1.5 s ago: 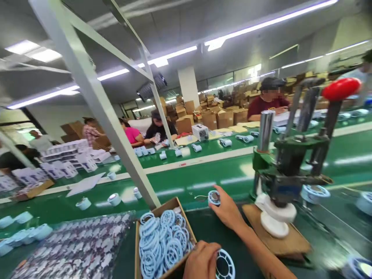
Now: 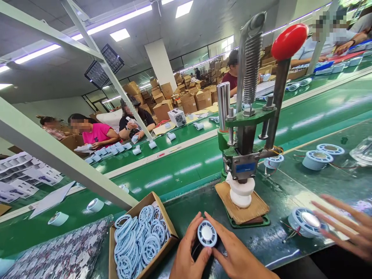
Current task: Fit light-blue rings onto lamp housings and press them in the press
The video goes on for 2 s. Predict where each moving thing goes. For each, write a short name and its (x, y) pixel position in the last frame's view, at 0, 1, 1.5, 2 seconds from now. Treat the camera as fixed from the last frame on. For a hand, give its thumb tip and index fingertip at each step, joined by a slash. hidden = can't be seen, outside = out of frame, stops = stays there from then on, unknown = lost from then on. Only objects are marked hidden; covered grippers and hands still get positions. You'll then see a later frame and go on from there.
light-blue lamp housing: (207, 236) (239, 199) (239, 201) (239, 205)
light-blue slotted ring: (207, 233) (239, 196) (239, 198) (239, 201)
press lever with red knob: (279, 89) (268, 110) hidden hidden
left hand: (208, 248)/(202, 220) (248, 200)/(234, 182) (234, 205)/(222, 188) (247, 209)/(230, 186)
right hand: (215, 248)/(205, 217) (271, 19)/(251, 43) unknown

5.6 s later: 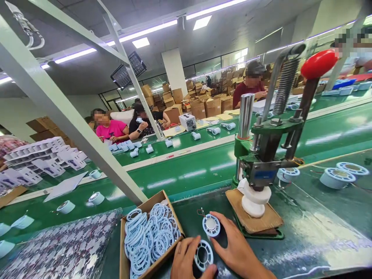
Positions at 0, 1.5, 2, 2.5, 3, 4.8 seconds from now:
press lever with red knob: (303, 109) (303, 109) (303, 109) (303, 109) (303, 109) (309, 128)
light-blue lamp housing: (211, 226) (215, 231) (216, 233) (216, 233) (216, 233) hidden
light-blue slotted ring: (203, 255) (214, 230) (215, 231) (215, 232) (216, 232) hidden
left hand: (207, 264)/(201, 237) (219, 245)/(208, 222) (221, 245)/(208, 224) (220, 243)/(206, 225) (218, 246)/(206, 224) unknown
right hand: (215, 238)/(211, 216) (221, 245)/(211, 218) (221, 244)/(211, 219) (225, 246)/(211, 217) (225, 246)/(211, 218) outside/(320, 73)

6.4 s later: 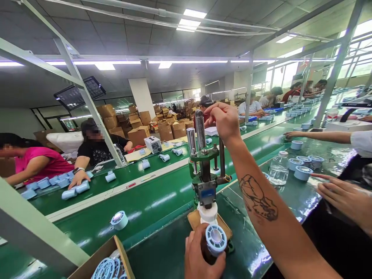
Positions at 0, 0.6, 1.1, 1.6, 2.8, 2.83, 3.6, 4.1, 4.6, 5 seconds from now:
press lever with red knob: (222, 151) (216, 143) (216, 143) (216, 143) (216, 143) (216, 143) (216, 143) (216, 143) (219, 154) (220, 153)
light-blue lamp housing: (119, 220) (119, 220) (119, 220) (127, 222) outside outside outside (181, 264) (204, 224) (206, 223)
light-blue slotted ring: hidden hidden hidden hidden outside outside outside (179, 260) (203, 221) (206, 219)

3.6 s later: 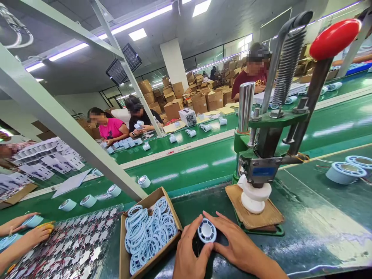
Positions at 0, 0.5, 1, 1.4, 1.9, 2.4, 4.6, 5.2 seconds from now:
press lever with red knob: (313, 91) (313, 91) (293, 120) (297, 118) hidden hidden hidden hidden
light-blue lamp housing: (207, 232) (218, 222) (247, 198) (248, 198) (250, 203) (246, 200) hidden hidden
light-blue slotted ring: (207, 230) (216, 219) (246, 196) (250, 195) (252, 200) (248, 197) hidden hidden
light-blue lamp housing: (144, 182) (144, 182) (144, 182) (144, 182) (144, 182) (144, 182) (144, 182) (170, 175)
left hand: (208, 243)/(202, 219) (220, 229)/(209, 211) (248, 207)/(234, 187) (255, 202)/(242, 185) (255, 208)/(236, 188) (253, 207)/(239, 188) (156, 214)/(158, 203) (158, 209)/(162, 202)
right hand: (213, 245)/(203, 215) (248, 221)/(229, 200) (293, 33)/(273, 35) (314, 15)/(280, 27) unknown

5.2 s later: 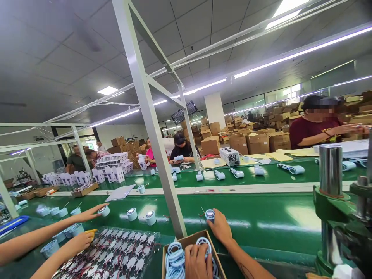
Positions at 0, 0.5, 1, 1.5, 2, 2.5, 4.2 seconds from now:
light-blue lamp housing: (210, 216) (278, 277) outside outside outside outside hidden
light-blue slotted ring: (203, 247) outside outside outside outside outside hidden
right hand: (209, 220)/(210, 211) outside/(275, 263) outside outside outside outside outside

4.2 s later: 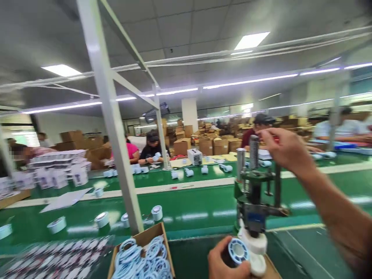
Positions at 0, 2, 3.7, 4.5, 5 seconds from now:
press lever with red knob: (278, 177) (336, 238) hidden (284, 165) (284, 165)
light-blue lamp housing: hidden (252, 258) hidden hidden outside
light-blue lamp housing: (157, 212) (157, 212) (157, 212) (179, 206) (207, 278)
right hand: (262, 131)/(258, 132) outside/(364, 263) unknown

